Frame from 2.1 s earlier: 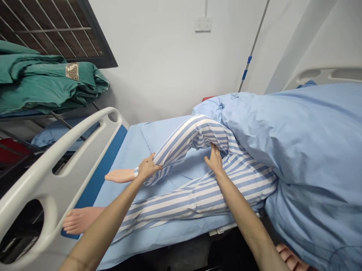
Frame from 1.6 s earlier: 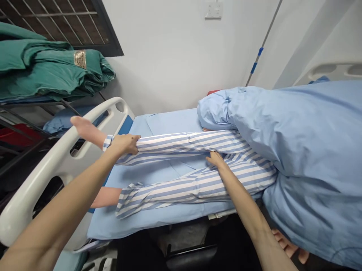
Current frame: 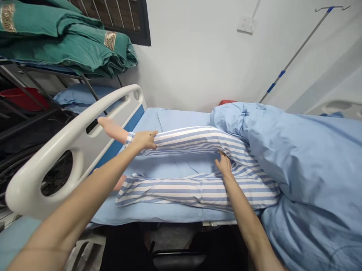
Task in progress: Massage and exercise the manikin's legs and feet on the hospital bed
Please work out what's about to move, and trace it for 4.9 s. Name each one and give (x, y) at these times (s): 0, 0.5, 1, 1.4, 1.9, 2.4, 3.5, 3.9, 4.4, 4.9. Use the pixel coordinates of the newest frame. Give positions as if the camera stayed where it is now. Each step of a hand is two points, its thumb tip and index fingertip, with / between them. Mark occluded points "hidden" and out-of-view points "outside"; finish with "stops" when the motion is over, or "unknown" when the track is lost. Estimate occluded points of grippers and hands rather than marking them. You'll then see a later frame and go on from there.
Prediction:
manikin leg in striped pajamas: (184, 139) (181, 141) (205, 130) (199, 130) (183, 153) (179, 166) stops
manikin leg in striped pajamas: (189, 191) (189, 191) (189, 191) (189, 191) (189, 191) (190, 193) (185, 189) (193, 187) (217, 171) (215, 180)
left hand: (154, 147)/(156, 137) (152, 146)/(154, 138) (181, 152)/(179, 143) (173, 148)/(172, 139) (150, 158)/(153, 150) (156, 194)/(159, 177) (141, 182)/(148, 174) (145, 189)/(153, 175) (181, 190)/(181, 172) (176, 198)/(179, 178)
right hand: (216, 159)/(218, 150) (215, 159)/(216, 153) (217, 155)/(228, 145) (217, 156)/(226, 146) (214, 162)/(215, 162) (214, 165)/(215, 165) (208, 207)/(212, 206) (225, 210)/(229, 210) (263, 200)/(258, 193) (264, 202)/(256, 199)

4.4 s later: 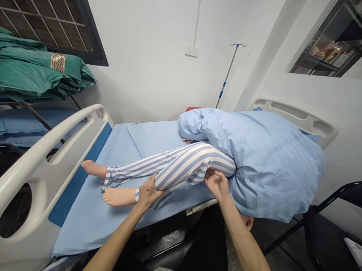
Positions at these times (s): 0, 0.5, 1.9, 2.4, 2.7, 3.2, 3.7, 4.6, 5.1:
manikin leg in striped pajamas: (184, 163) (185, 170) (177, 174) (175, 171) (171, 177) (170, 193) (178, 178) (176, 181) (175, 189)
left hand: (160, 188)/(158, 174) (157, 197)/(158, 180) (150, 196)/(149, 182) (147, 195)/(148, 185) (133, 197)/(136, 186) (111, 213)/(121, 199) (140, 199)/(141, 188) (123, 202)/(128, 191) (118, 208)/(126, 198)
right hand: (214, 172)/(211, 169) (215, 174)/(210, 173) (213, 176)/(206, 172) (213, 172)/(206, 168) (210, 179)/(206, 175) (195, 194)/(196, 192) (216, 178)/(208, 173) (203, 184)/(199, 181) (191, 193)/(192, 192)

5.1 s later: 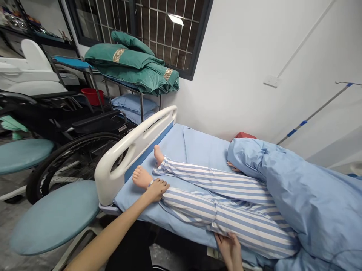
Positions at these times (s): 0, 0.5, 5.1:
right hand: (228, 232)/(229, 231) (205, 241)/(205, 240) unknown

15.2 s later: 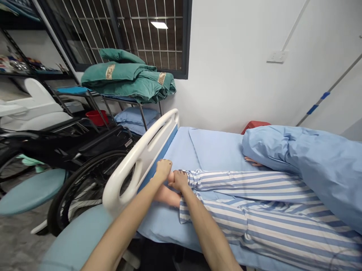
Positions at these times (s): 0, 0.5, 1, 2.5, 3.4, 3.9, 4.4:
left hand: (167, 165)/(168, 166) (164, 166)/(163, 168) (169, 164)/(168, 166) (166, 160)/(166, 161) (155, 179)/(153, 180) (159, 179)/(156, 181) unknown
right hand: (168, 185)/(173, 175) (168, 185)/(173, 176) (169, 184)/(173, 175) (169, 183)/(174, 174) (168, 188)/(170, 180) (167, 211)/(166, 193) (165, 206)/(169, 190)

